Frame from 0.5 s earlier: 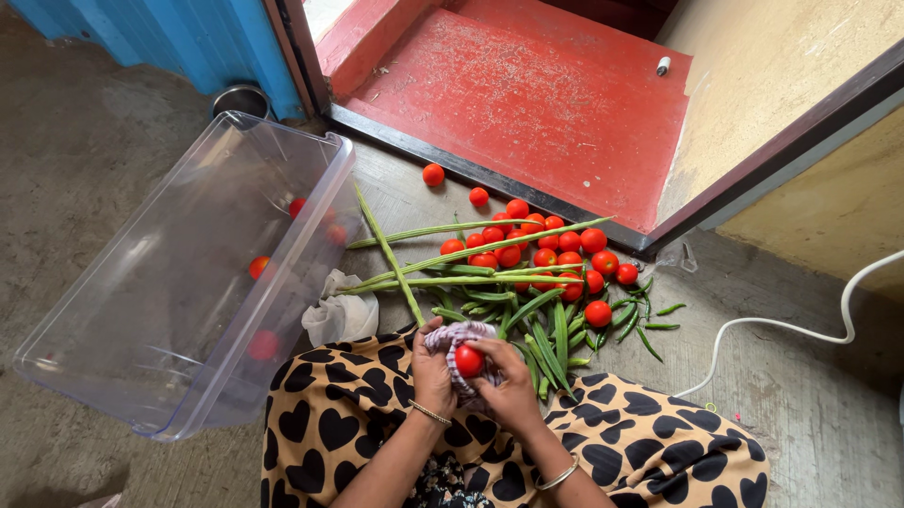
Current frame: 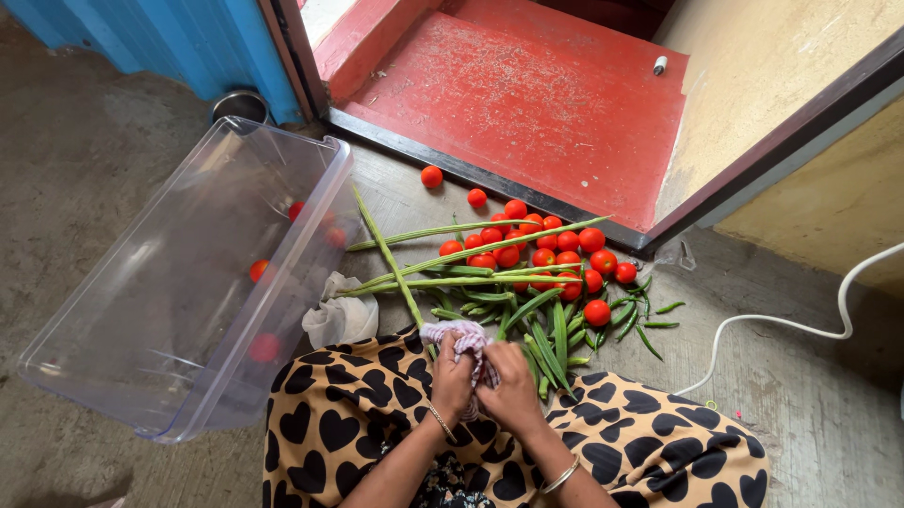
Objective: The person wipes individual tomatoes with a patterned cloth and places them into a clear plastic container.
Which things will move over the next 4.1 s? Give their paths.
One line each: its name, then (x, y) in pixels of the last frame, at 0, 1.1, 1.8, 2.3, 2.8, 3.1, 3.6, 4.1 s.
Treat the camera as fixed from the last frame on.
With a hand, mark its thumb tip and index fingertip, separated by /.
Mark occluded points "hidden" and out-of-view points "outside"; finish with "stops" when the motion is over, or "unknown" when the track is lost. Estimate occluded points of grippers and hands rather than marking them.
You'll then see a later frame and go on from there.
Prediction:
purple and white checked cloth: (460, 343) (473, 380) (476, 398) (462, 372) (508, 369) (476, 373) (474, 391) (491, 405)
left hand: (471, 349)/(473, 341) (462, 339)/(470, 325) (461, 344)/(476, 336) (466, 347)/(461, 323) (510, 388)/(508, 335) (475, 350)/(475, 333) (464, 343)/(474, 344) (495, 362)/(482, 324)
right hand: (484, 381)/(484, 350) (470, 377)/(477, 339) (465, 399)/(468, 352) (471, 371)/(479, 342) (529, 348)/(509, 353) (493, 359)/(499, 341) (481, 363)/(493, 340) (493, 349)/(486, 333)

